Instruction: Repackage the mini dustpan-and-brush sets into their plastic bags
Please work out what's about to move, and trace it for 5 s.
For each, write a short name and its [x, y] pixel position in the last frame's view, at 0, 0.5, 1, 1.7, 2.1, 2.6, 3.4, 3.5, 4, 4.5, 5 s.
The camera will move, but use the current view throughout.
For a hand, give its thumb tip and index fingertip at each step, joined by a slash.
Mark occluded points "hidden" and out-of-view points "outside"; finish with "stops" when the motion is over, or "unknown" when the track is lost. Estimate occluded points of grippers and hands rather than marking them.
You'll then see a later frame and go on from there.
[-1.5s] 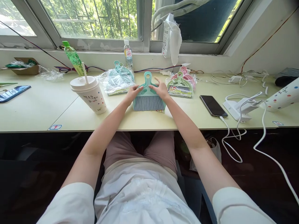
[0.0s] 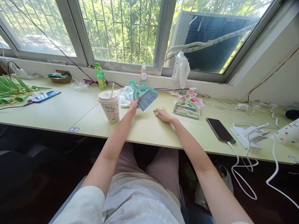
teal mini dustpan: [143, 95] [145, 97] [145, 97] [155, 103] [157, 105] [156, 102] [153, 100] [153, 100] [152, 98] [153, 99] [155, 100]
teal mini brush with grey bristles: [144, 96] [146, 98] [147, 98] [155, 104] [157, 106] [157, 103] [153, 101] [153, 101] [152, 98] [154, 100] [155, 100]
colorful paper label strip: [162, 110] [158, 115] [159, 115] [159, 107] [160, 107] [161, 106] [156, 106] [156, 105] [154, 102] [156, 104] [158, 104]
left hand: [140, 95]/[139, 97] [144, 97]/[141, 99] [144, 98]/[141, 100] [155, 104]/[153, 102] [157, 110]/[155, 104] [156, 107]/[153, 102] [151, 105]/[148, 101] [151, 105]/[148, 101] [148, 103]/[146, 98] [151, 104]/[149, 99] [148, 99]/[147, 99]
right hand: [157, 114]/[153, 111] [158, 114]/[156, 112] [158, 114]/[157, 112] [156, 106]/[162, 97] [157, 104]/[163, 95] [165, 100]/[168, 100] [162, 101]/[164, 103] [162, 102]/[164, 103] [163, 101]/[162, 102] [159, 104]/[161, 103] [160, 105]/[163, 103]

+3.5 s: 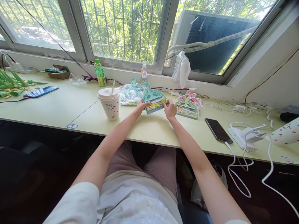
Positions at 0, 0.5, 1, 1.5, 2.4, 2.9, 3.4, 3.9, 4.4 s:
teal mini dustpan: [153, 99] [152, 97] [153, 98] [155, 99] [154, 104] [152, 105] [154, 105] [155, 101] [155, 100]
clear plastic bag: [129, 93] [129, 93] [129, 93] [129, 93] [129, 94] [130, 94] [132, 93] [145, 88] [146, 88]
left hand: [151, 104]/[148, 100] [148, 101]/[146, 97] [151, 103]/[148, 98] [148, 98]/[147, 98] [137, 100]/[140, 101] [134, 102]/[137, 101] [132, 96]/[134, 94] [143, 97]/[144, 97] [138, 95]/[131, 93]
right hand: [162, 101]/[164, 102] [163, 100]/[161, 101] [159, 104]/[161, 102] [160, 104]/[163, 102] [160, 107]/[162, 104] [158, 108]/[160, 105] [160, 108]/[161, 105] [159, 106]/[162, 103] [159, 104]/[162, 102]

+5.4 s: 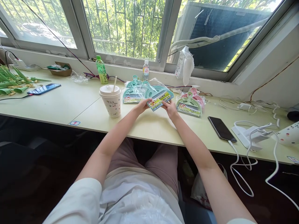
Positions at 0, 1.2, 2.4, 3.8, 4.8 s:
clear plastic bag: [156, 90] [156, 92] [159, 91] [159, 92] [162, 95]
right hand: [161, 101]/[165, 99] [162, 102]/[165, 98] [163, 101]/[167, 98] [163, 104]/[167, 99] [165, 102]/[171, 96]

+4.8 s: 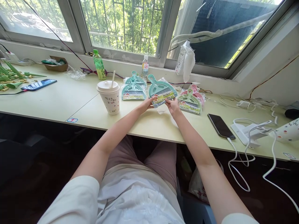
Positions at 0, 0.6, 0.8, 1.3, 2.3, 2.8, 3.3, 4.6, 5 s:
teal mini dustpan: [161, 91] [161, 92] [161, 92] [161, 91] [159, 89] [154, 89] [157, 93] [160, 96] [160, 95]
teal mini brush with grey bristles: [162, 92] [161, 92] [161, 93] [162, 92] [160, 90] [154, 90] [158, 94] [160, 97] [160, 96]
colorful paper label strip: [164, 98] [163, 99] [163, 99] [164, 97] [161, 96] [156, 94] [159, 97] [161, 102] [161, 101]
clear plastic bag: [162, 92] [162, 92] [162, 93] [162, 92] [160, 89] [155, 89] [158, 92] [161, 95] [161, 94]
left hand: [158, 97]/[159, 97] [157, 102]/[158, 99] [157, 102]/[158, 99] [157, 102]/[157, 98] [155, 99]/[154, 93] [147, 93]/[149, 93] [151, 97]/[154, 97] [155, 106]/[155, 100] [156, 98]/[158, 101]
right hand: [165, 98]/[171, 92] [165, 101]/[169, 94] [166, 100]/[169, 96] [166, 98]/[169, 96] [168, 96]/[167, 97] [169, 99]/[170, 93] [172, 93]/[170, 93] [172, 95]/[176, 88] [170, 96]/[171, 94]

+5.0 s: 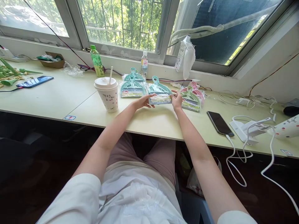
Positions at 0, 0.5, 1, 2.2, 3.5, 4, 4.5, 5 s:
teal mini dustpan: [159, 92] [163, 90] [159, 91] [159, 90] [179, 94] [183, 97] stops
teal mini brush with grey bristles: [159, 93] [163, 92] [159, 92] [159, 91] [179, 95] [183, 98] stops
colorful paper label strip: [160, 98] [163, 96] [159, 97] [159, 97] [177, 99] [184, 103] stops
clear plastic bag: [160, 91] [163, 90] [159, 90] [159, 89] [179, 93] [183, 96] stops
teal dustpan-and-brush set with label: [133, 86] [133, 86] [133, 86] [133, 86] [135, 87] [154, 86] [160, 95] [159, 94]
clear plastic bag: [133, 87] [133, 87] [133, 87] [133, 87] [136, 87] [154, 86] [160, 95] [158, 94]
left hand: [155, 95]/[158, 98] [159, 98]/[157, 88] [151, 97]/[147, 88] [152, 98]/[149, 92] [137, 97]/[139, 99] [154, 94]/[155, 96] [153, 90]/[154, 90] [150, 87]/[153, 96]
right hand: [170, 93]/[171, 91] [175, 92]/[177, 90] [173, 89]/[172, 90] [165, 98]/[167, 95] [187, 100]/[192, 96] [163, 100]/[159, 91] [166, 98]/[162, 99] [168, 96]/[164, 97]

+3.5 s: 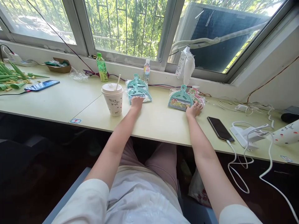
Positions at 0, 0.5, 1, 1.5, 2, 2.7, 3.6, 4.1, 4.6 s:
teal mini dustpan: [181, 100] [186, 103] stops
teal mini brush with grey bristles: [181, 101] [186, 104] stops
colorful paper label strip: [179, 105] [186, 109] [186, 109] [186, 109] [186, 109] [186, 109] [186, 109] hidden hidden
clear plastic bag: [181, 99] [186, 103] stops
teal dustpan-and-brush set with label: [139, 93] [158, 92] [163, 100] [162, 99] [156, 96] [157, 93] [160, 101] [161, 106] [163, 105]
clear plastic bag: [140, 93] [158, 92] [163, 100] [162, 100] [156, 96] [158, 91] [160, 87] [153, 92] [156, 89]
left hand: [140, 102]/[142, 104] [157, 99]/[157, 101] [157, 95]/[157, 96] [153, 93]/[156, 101] [149, 95]/[148, 95] [151, 95]/[147, 93] [147, 91]/[150, 97] [154, 98]/[150, 95] [151, 98]/[149, 99]
right hand: [188, 105]/[193, 102] [166, 106]/[161, 97] [168, 103]/[165, 104] [171, 101]/[166, 103] [166, 104]/[162, 104] [167, 98]/[166, 100] [166, 101]/[170, 99] [168, 105]/[170, 101] [170, 104]/[171, 100]

